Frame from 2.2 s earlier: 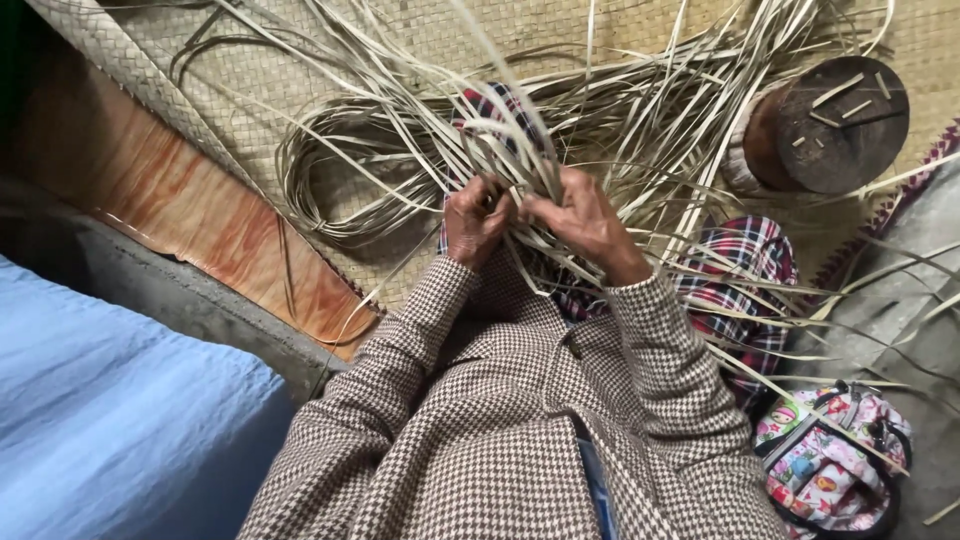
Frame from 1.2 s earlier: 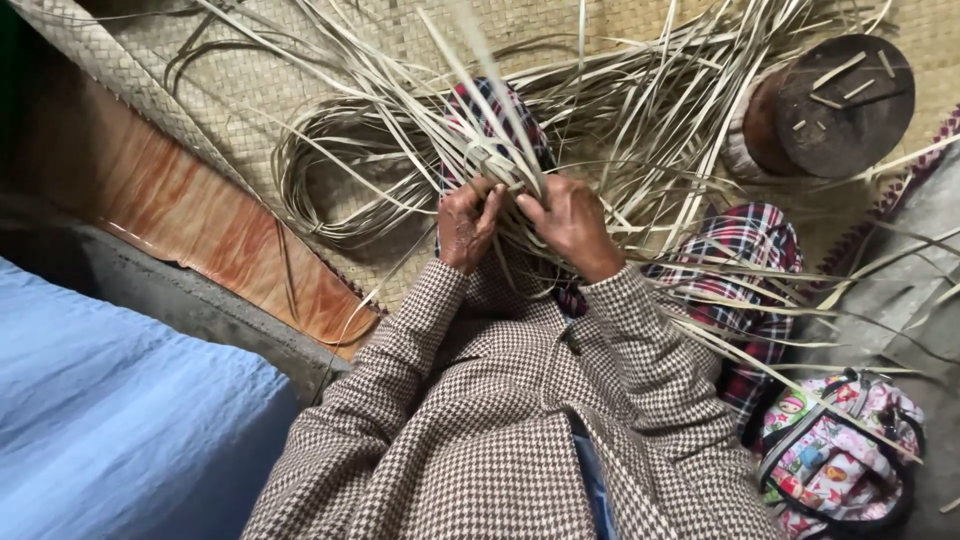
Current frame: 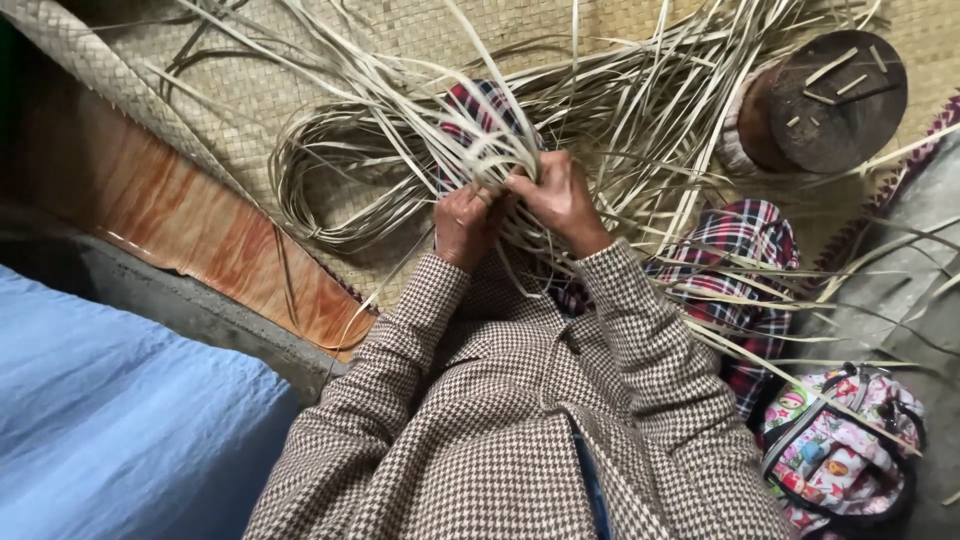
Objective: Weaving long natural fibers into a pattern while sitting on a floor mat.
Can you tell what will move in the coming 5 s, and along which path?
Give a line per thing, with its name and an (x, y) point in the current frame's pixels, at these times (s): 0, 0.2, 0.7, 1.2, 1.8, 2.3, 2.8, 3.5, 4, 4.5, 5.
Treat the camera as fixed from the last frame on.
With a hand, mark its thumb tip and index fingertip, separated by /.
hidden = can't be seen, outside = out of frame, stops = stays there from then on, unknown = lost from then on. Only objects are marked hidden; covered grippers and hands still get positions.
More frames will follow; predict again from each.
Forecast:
partly woven bundle of palm fibers: (495, 168) (497, 162) (480, 167) (506, 179) (500, 175) (489, 179) (504, 180) (499, 186) (502, 183) (496, 198) (493, 212)
left hand: (505, 195)/(497, 199) (499, 183)/(497, 188) (509, 198)/(496, 199) (508, 198)/(500, 193) (513, 193)/(498, 195) (506, 196)/(500, 195) (511, 196)/(503, 199) (489, 208)/(479, 203) (491, 208)/(482, 189) (499, 197)/(492, 195) (499, 192)/(488, 201)
right hand: (506, 185)/(513, 189) (497, 188)/(502, 178) (489, 176)/(499, 170) (529, 227)/(536, 228) (532, 197)/(538, 187) (495, 179)/(510, 171) (506, 206)/(519, 195) (510, 196)/(515, 187) (506, 200)/(512, 190) (616, 169)/(627, 149) (486, 285)/(517, 207)

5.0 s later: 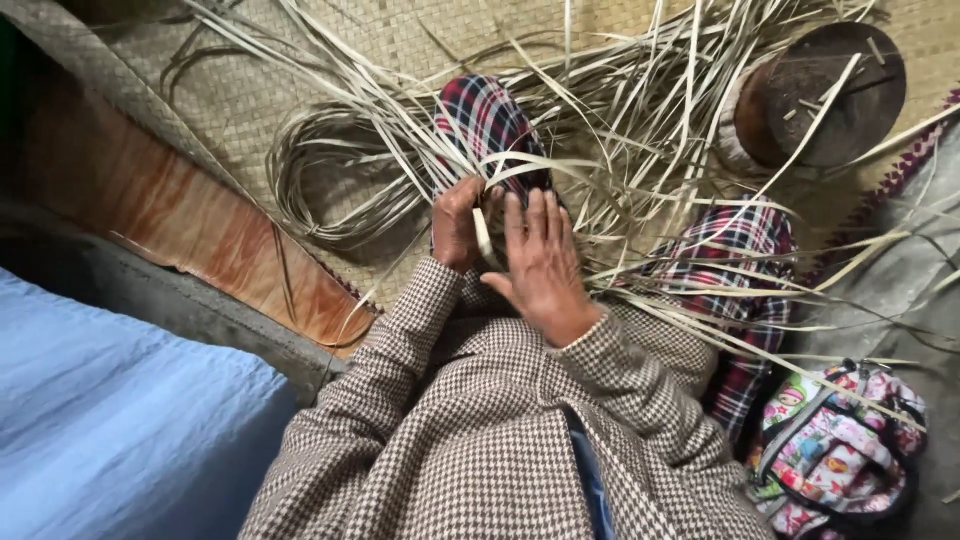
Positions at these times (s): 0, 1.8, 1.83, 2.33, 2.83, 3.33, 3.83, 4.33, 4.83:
partly woven bundle of palm fibers: (489, 210) (498, 224) (494, 224) (491, 223) (488, 221) (492, 218) (508, 225) (503, 232) (479, 225)
left hand: (496, 190)/(485, 199) (484, 260)/(521, 191) (478, 252)/(515, 185) unknown
right hand: (483, 283)/(511, 204) (519, 254)/(518, 237) (520, 252)/(516, 228) (523, 262)/(521, 219) (524, 252)/(520, 214) (523, 261)/(521, 246) (910, 335)/(911, 337) (902, 464)/(946, 417) (595, 274)/(591, 237)

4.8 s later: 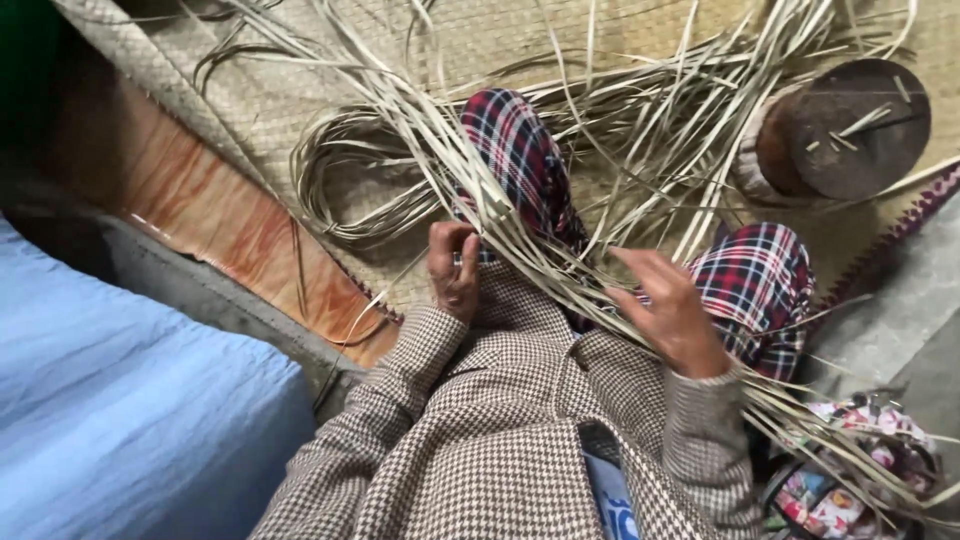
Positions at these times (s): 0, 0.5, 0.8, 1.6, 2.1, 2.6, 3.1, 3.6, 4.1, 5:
single long palm fiber strip: hidden hidden hidden hidden hidden (666, 210) (659, 204) (624, 235) (598, 245) (607, 205)
left hand: (475, 235)/(473, 228) (489, 221)/(484, 220) (487, 219)/(477, 213) (561, 222)/(567, 213) (538, 206)/(535, 203) (552, 218)/(568, 190) (567, 286)/(569, 271) (596, 247)/(608, 238) (593, 231)/(609, 237) (596, 239)/(613, 236)
right hand: (611, 290)/(609, 253) (522, 270)/(525, 206) (569, 227)/(559, 214) (622, 219)/(620, 217) (724, 291)/(736, 260) (669, 227)/(667, 218) (657, 227)/(653, 217) (616, 256)/(619, 252) (590, 267)/(586, 268) (599, 253)/(593, 258)

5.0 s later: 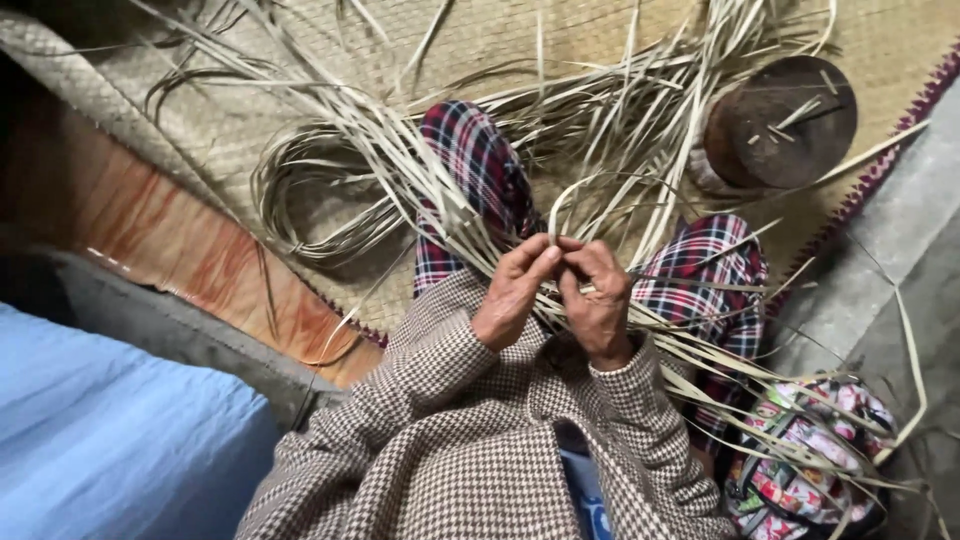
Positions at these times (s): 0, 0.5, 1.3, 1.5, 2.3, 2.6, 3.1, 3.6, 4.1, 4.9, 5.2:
single long palm fiber strip: (558, 213) (525, 252) (424, 233) (394, 261) (523, 203) (503, 201) (556, 185) (557, 181) (511, 182) (515, 173) (533, 163)
left hand: (550, 247)/(567, 242) (454, 186)/(464, 194) (409, 221)/(382, 206) (441, 258)/(443, 245) (378, 247)/(380, 238) (319, 246)/(322, 235) (451, 221)/(438, 200) (459, 234)/(450, 246) (462, 231)/(449, 227) (464, 234)/(447, 252) (464, 233)/(449, 249)
right hand: (554, 261)/(549, 266) (540, 267)/(538, 273) (466, 247)/(469, 251) (440, 250)/(441, 248) (630, 169)/(636, 172) (673, 164)/(680, 167) (640, 177)/(651, 172) (659, 134)/(675, 138) (486, 236)/(490, 244) (525, 149)/(514, 159) (570, 124)/(560, 125)

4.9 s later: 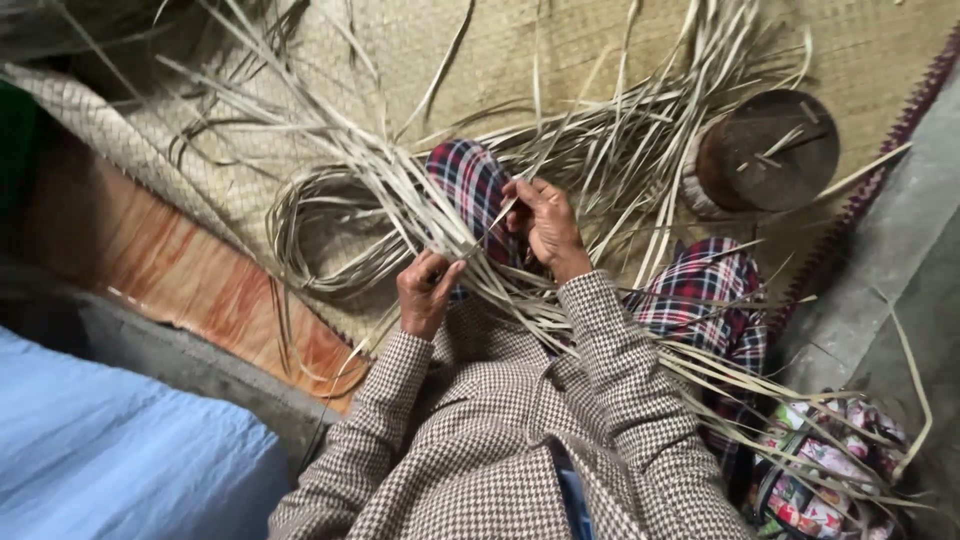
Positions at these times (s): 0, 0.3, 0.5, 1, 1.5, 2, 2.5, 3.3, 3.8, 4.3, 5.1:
single long palm fiber strip: (513, 201) (531, 192) (530, 192) (522, 200) (524, 206) (555, 202) (560, 203) (522, 221) (527, 222) (524, 226) (515, 227)
right hand: (522, 179)/(512, 188) (565, 154)/(555, 155) (557, 169)/(546, 164) (492, 227)/(488, 223) (539, 187)/(538, 190) (685, 127)/(680, 128) (695, 132)/(690, 135) (474, 249)/(477, 239) (480, 244)/(483, 238) stops

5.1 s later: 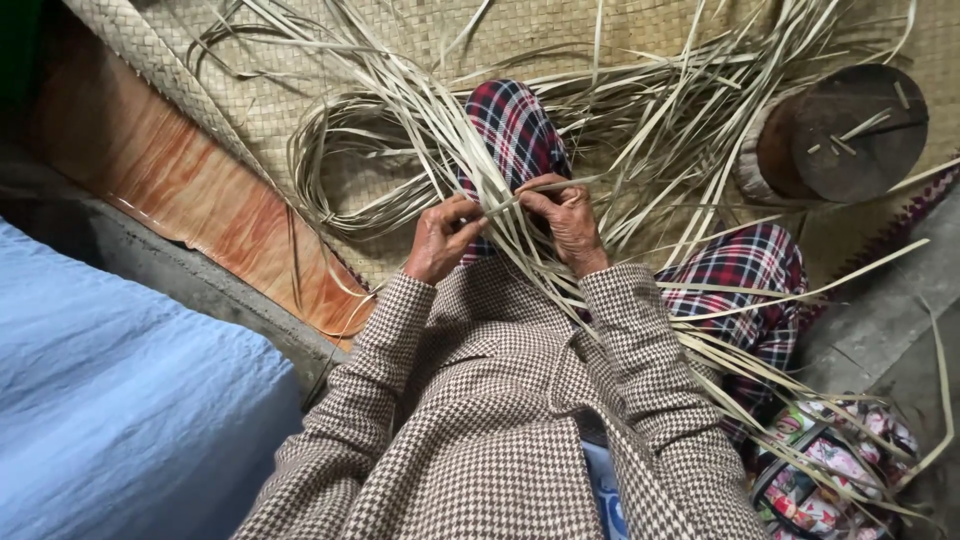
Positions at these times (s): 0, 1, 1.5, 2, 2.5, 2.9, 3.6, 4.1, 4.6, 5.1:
partly woven bundle of palm fibers: (501, 213) (504, 215) (500, 211) (499, 203) (491, 201) (484, 196) (501, 207) (504, 208) (501, 205) (498, 197)
single long palm fiber strip: (558, 185) (557, 184) (557, 187) (560, 178) hidden hidden (562, 191) (562, 175) (558, 178) (578, 169)
right hand: (518, 194)/(520, 189) (509, 253)/(509, 247) (497, 235)/(508, 236) (499, 242)/(489, 234) (499, 203)/(514, 205) (472, 210)/(485, 210) (507, 243)/(508, 243) (538, 245)/(547, 234) (505, 226)/(510, 225) (501, 203)/(500, 204)

